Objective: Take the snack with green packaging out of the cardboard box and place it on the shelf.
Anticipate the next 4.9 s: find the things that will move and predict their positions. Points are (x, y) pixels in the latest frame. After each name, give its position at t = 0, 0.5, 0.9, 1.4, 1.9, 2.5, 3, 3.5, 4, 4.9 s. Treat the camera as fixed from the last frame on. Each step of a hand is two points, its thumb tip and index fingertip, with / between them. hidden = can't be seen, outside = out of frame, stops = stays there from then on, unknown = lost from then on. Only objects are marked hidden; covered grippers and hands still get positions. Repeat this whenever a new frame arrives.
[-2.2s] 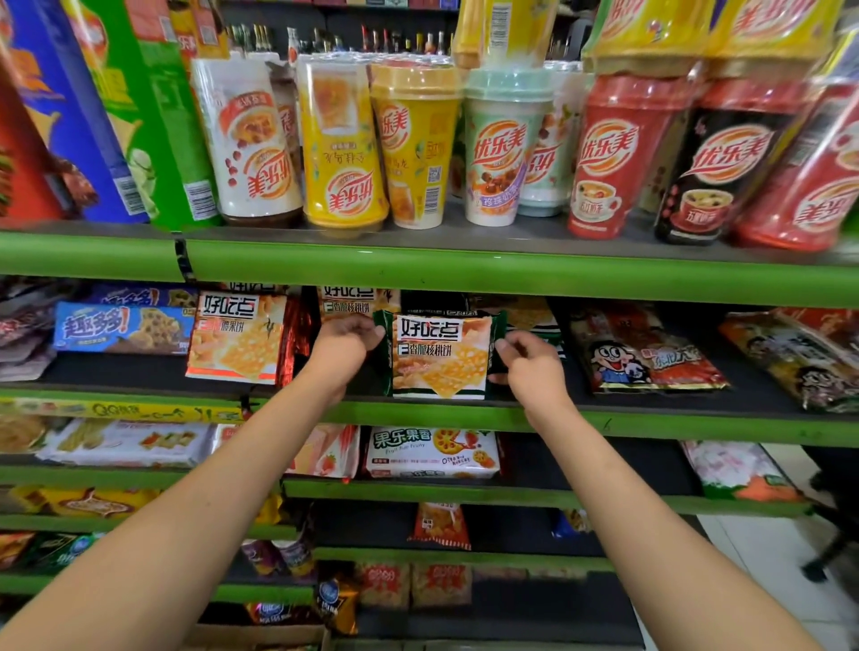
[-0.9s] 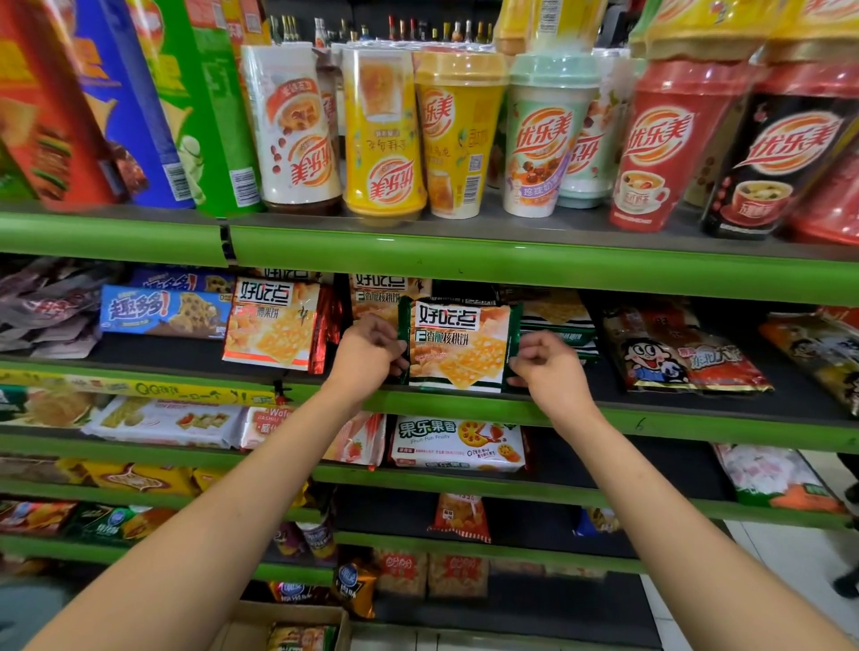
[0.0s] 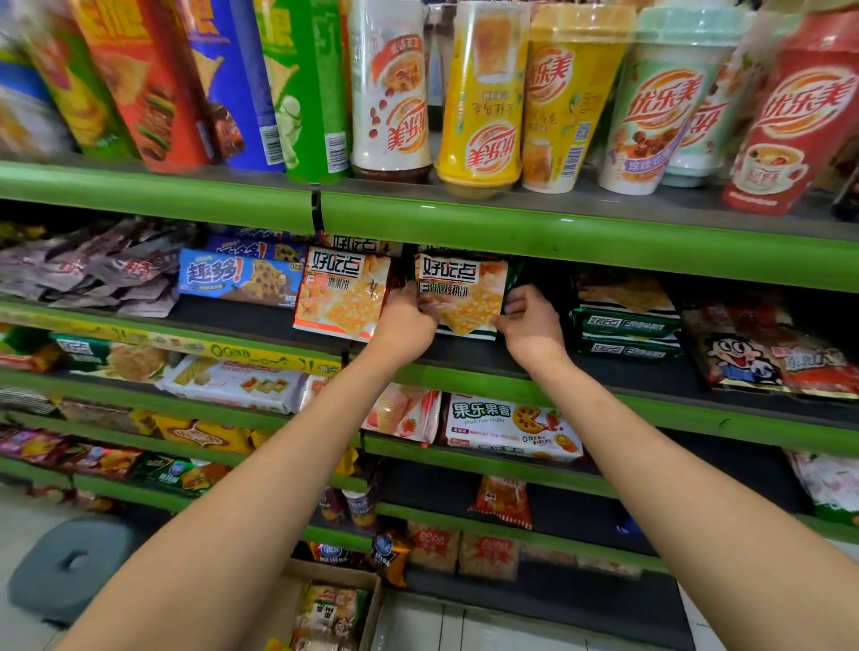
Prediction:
green-edged walnut cracker pack: (460, 294) (459, 294) (463, 291) (469, 278) stops
green-edged walnut cracker pack: (625, 301) (625, 301) (625, 301) (615, 306) (609, 307) (578, 335) (580, 334) (481, 316) (449, 313) (445, 315)
green-edged walnut cracker pack: (628, 345) (628, 345) (628, 345) (628, 345) (628, 345) (628, 345) (628, 345) (628, 345) (628, 345) (625, 318)
left hand: (431, 307)/(417, 289) (428, 306)/(404, 258) (466, 311)/(466, 291) (583, 291)/(576, 304) (579, 298)/(576, 303) (536, 345)/(525, 332) (535, 347)/(528, 330) (434, 326)/(424, 309) (399, 311)/(395, 306) (608, 328)/(592, 322)
right hand: (492, 318)/(505, 304) (488, 313)/(501, 300) (520, 321)/(519, 297) (675, 312)/(677, 308) (658, 323)/(662, 328) (619, 366)/(638, 331) (618, 364)/(633, 335) (517, 349)/(530, 322) (483, 338)/(496, 318) (646, 333)/(653, 342)

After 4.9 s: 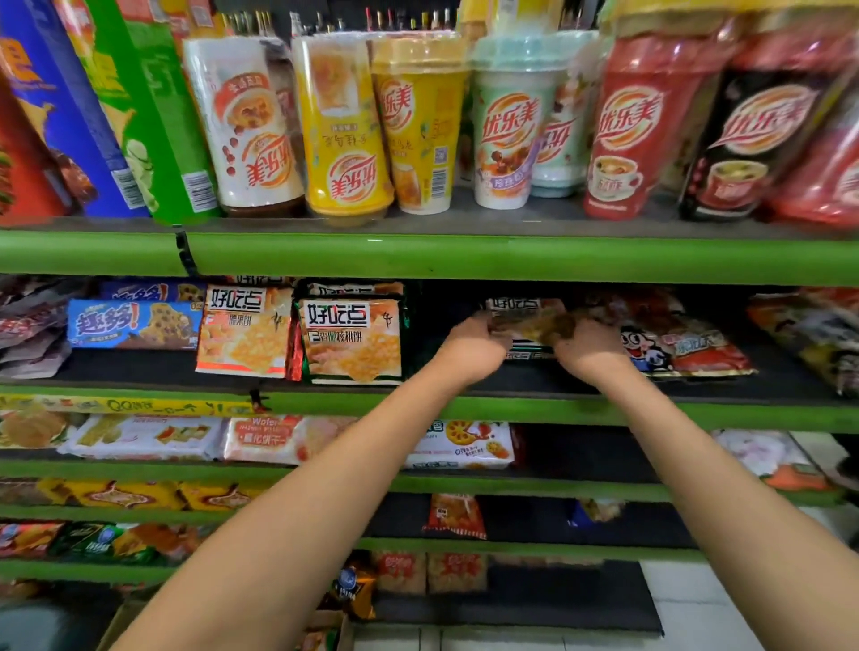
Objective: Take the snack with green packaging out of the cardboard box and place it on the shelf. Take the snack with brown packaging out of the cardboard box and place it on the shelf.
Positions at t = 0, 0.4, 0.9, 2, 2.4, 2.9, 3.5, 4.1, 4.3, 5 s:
green-edged walnut cracker pack: (526, 323) (540, 327) (468, 320) (344, 283) stops
left hand: (513, 334)/(502, 329) (507, 339)/(494, 321) (442, 368)/(409, 304) (308, 284)/(306, 275) (313, 287)/(303, 270) (274, 377)/(275, 374) outside outside outside outside
right hand: (553, 334)/(563, 341) (550, 337)/(552, 329) (502, 317)/(519, 291) (367, 287)/(396, 260) (373, 293)/(414, 265) (399, 386)/(401, 379) outside outside outside outside/(296, 649)

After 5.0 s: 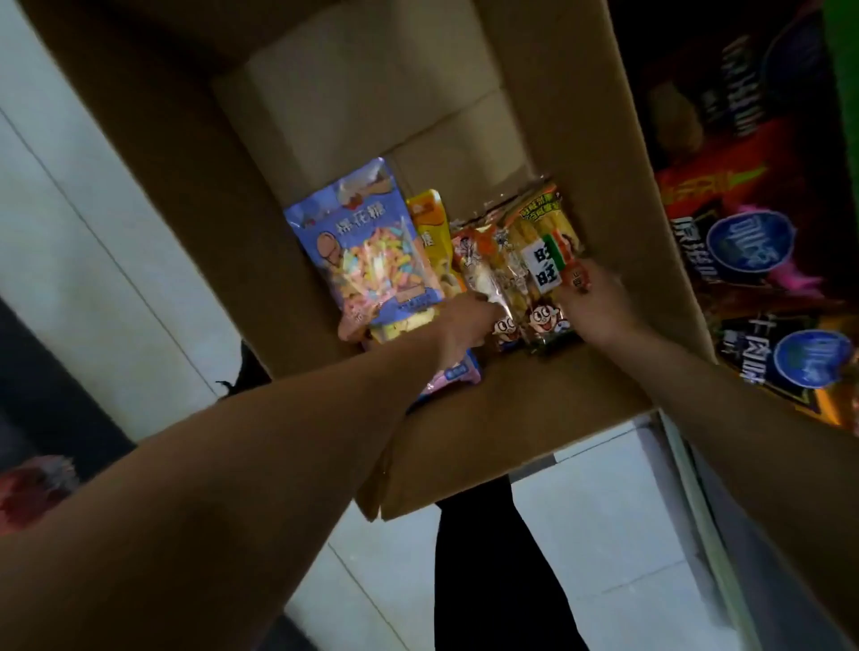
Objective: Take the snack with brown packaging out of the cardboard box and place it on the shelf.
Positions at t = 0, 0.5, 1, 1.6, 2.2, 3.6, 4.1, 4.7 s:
red Want Want snow cracker bag: (472, 262) (472, 262) (466, 244) hidden hidden hidden hidden hidden
green Want Want rice cracker bag: (530, 266) (520, 267) (530, 266) (556, 87) hidden hidden hidden hidden
left hand: (499, 313)/(494, 314) (473, 255)/(498, 269) (476, 231)/(508, 257) unknown
right hand: (553, 286)/(563, 267) (517, 268)/(547, 260) (535, 246)/(537, 259) unknown

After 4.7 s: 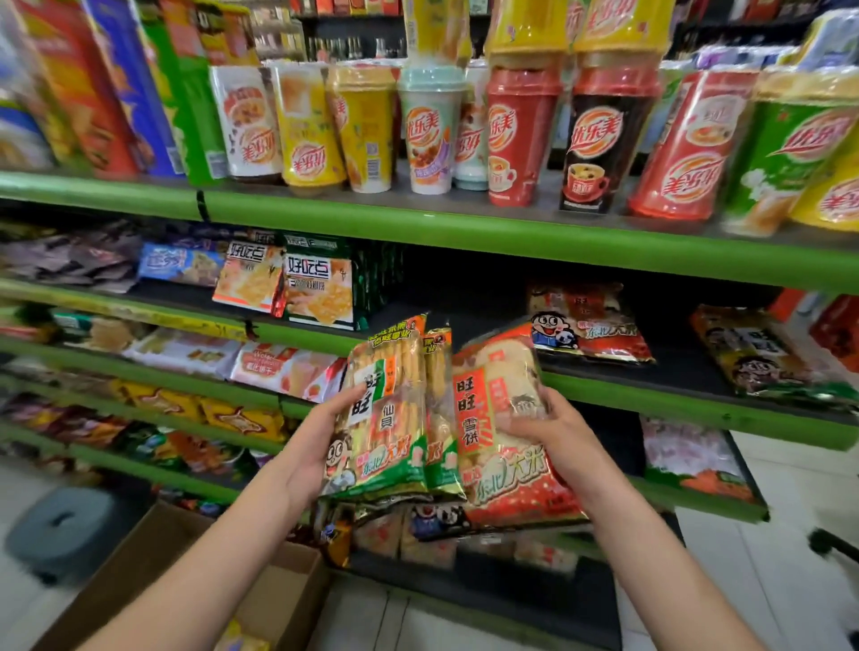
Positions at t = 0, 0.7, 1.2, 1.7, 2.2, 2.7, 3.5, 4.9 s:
red Want Want snow cracker bag: (499, 432) (464, 352) (440, 299) (434, 306) (443, 310) (443, 310) (465, 306) (425, 305)
green Want Want rice cracker bag: (380, 409) (271, 337) (255, 338) (262, 356) (311, 355) (364, 359) (381, 346) (525, 378)
green Want Want rice cracker bag: (436, 413) (315, 332) (290, 330) (294, 345) (350, 347) (421, 356) (444, 341) (735, 390)
red Want Want snow cracker bag: (587, 323) (587, 323) (587, 323) (587, 323) (587, 323) (546, 317) (638, 301) (638, 301)
left hand: (373, 386)/(375, 392) (263, 315)/(278, 328) (244, 308)/(251, 316) (249, 328)/(257, 332) (297, 317)/(301, 325) (356, 323)/(358, 328) (373, 318)/(384, 321) (525, 353)/(525, 362)
right hand: (493, 422)/(509, 392) (483, 346)/(486, 333) (459, 283)/(458, 287) (401, 318)/(411, 296) (465, 314)/(471, 287) (541, 321)/(559, 305) (439, 346)/(443, 319) (654, 419)/(654, 396)

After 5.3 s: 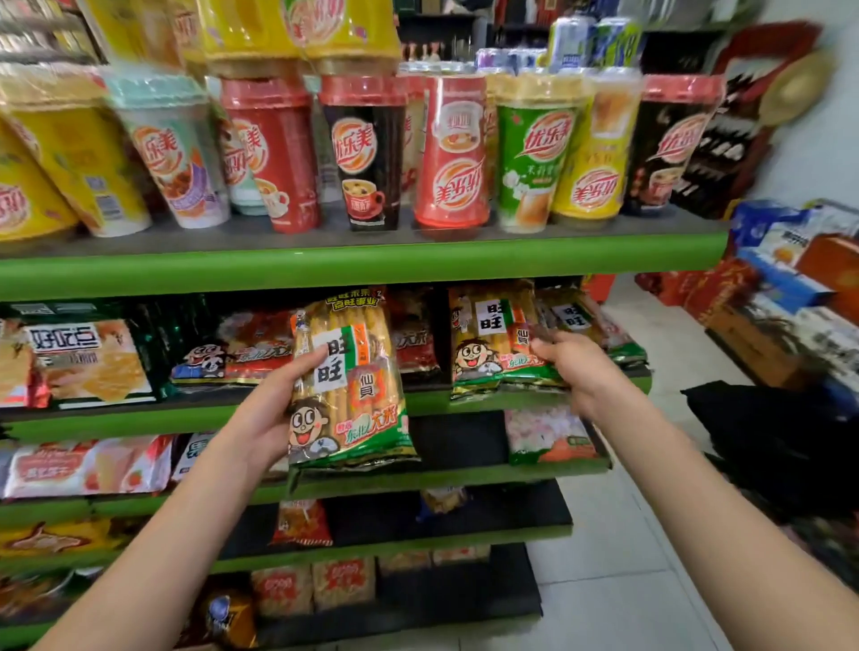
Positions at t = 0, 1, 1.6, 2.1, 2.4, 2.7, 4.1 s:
green Want Want rice cracker bag: (346, 383) (396, 361) (435, 360) (461, 361) (488, 334) (538, 309) (545, 324)
green Want Want rice cracker bag: (499, 341) (522, 333) stops
green Want Want rice cracker bag: (591, 326) (565, 325) (551, 324) (581, 333) stops
left hand: (336, 356)/(347, 363) (378, 338)/(387, 343) (421, 332)/(415, 336) (447, 333)/(442, 341) (465, 307)/(449, 315) (521, 302)/(506, 286) (450, 412)/(451, 399)
right hand: (529, 348)/(521, 339) (544, 335)/(558, 320) (523, 337)/(537, 316) (507, 352)/(504, 333) (516, 352)/(521, 323) (548, 305)/(542, 299) (499, 397)/(484, 365)

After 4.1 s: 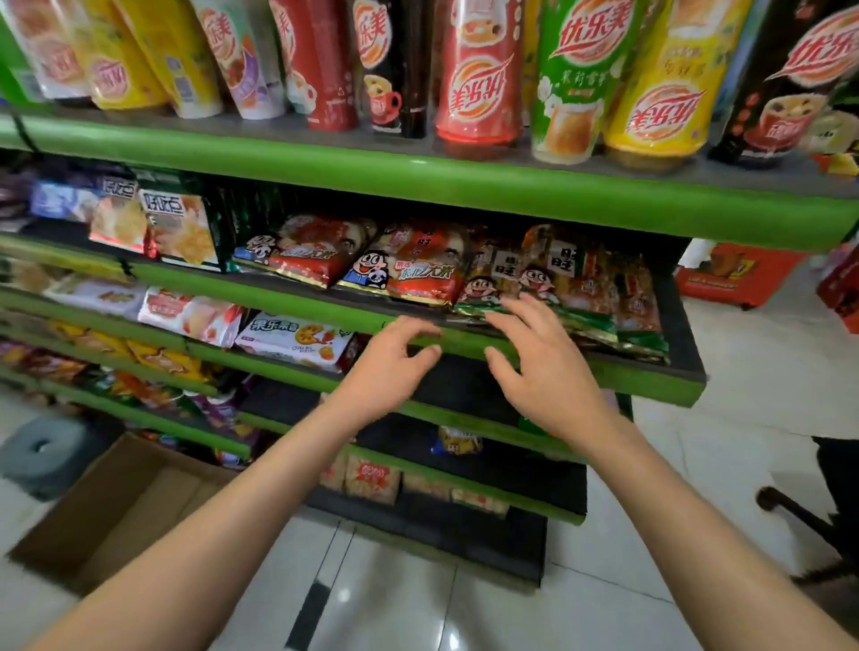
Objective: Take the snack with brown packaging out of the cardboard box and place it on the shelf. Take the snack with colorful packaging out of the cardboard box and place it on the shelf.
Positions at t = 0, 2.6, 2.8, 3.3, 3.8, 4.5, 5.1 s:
bunch of colorful marshmallow bags: hidden (168, 570) (179, 570) (185, 571) (179, 540) (21, 447) outside
left hand: (438, 347)/(445, 336) (173, 567)/(166, 588) (173, 570)/(166, 584) (161, 579)/(171, 581) (157, 546)/(165, 553) outside/(13, 446) outside/(5, 398)
right hand: (488, 345)/(487, 311) (184, 556)/(194, 557) (201, 567)/(212, 566) (202, 570)/(212, 567) (200, 547)/(198, 546) (60, 447)/(55, 434) (2, 406)/(13, 389)

